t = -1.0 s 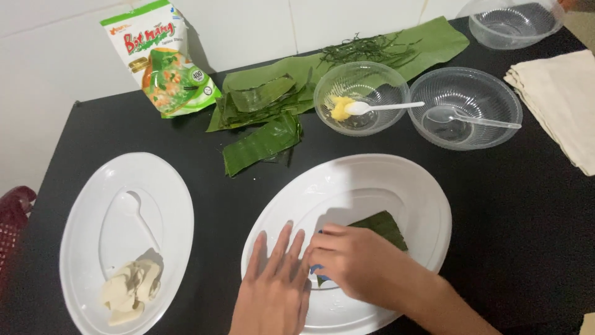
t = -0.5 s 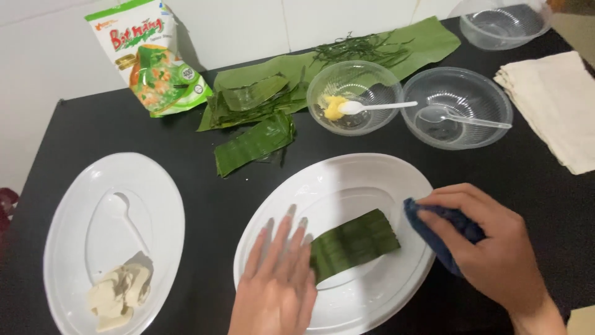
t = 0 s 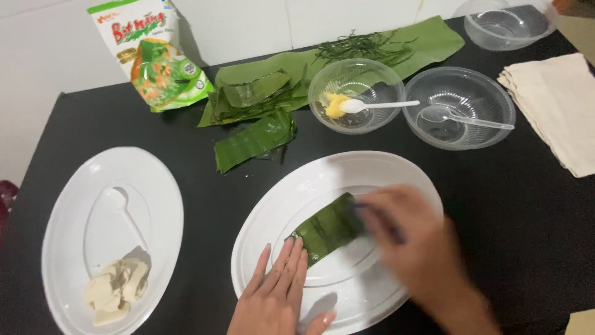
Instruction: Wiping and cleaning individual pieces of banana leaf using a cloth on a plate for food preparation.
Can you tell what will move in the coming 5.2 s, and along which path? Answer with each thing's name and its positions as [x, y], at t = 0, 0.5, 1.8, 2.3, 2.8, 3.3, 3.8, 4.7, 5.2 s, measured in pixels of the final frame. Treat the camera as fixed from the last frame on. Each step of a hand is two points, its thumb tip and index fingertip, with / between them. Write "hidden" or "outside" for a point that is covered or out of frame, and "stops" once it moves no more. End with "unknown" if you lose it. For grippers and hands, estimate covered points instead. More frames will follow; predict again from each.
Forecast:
blue cloth: [377, 221] [293, 225] [485, 245] [479, 244] [465, 230] [462, 233] [474, 238] [471, 247] [468, 249]
dark green banana leaf piece: [325, 230] [345, 210] [336, 236] [275, 144] [252, 84] stops
bright green banana leaf piece: [253, 141] [253, 141] [253, 141] [253, 141] [253, 141] [253, 141] [261, 133] [258, 116] [352, 244]
left hand: [336, 312]/[302, 250] [291, 274]/[301, 247] [305, 249]/[286, 249] [231, 126]/[229, 135] [226, 78]/[223, 84] [230, 136]/[210, 137] [235, 159]/[226, 140] [234, 131]/[242, 131] [307, 236]/[299, 257]
right hand: [346, 221]/[335, 208] [306, 223]/[298, 219] [500, 220]/[493, 214] [490, 218]/[482, 213] [471, 213]/[465, 212] [463, 215]/[459, 213] [475, 217]/[468, 213] [472, 223]/[466, 215] [469, 223]/[462, 218]

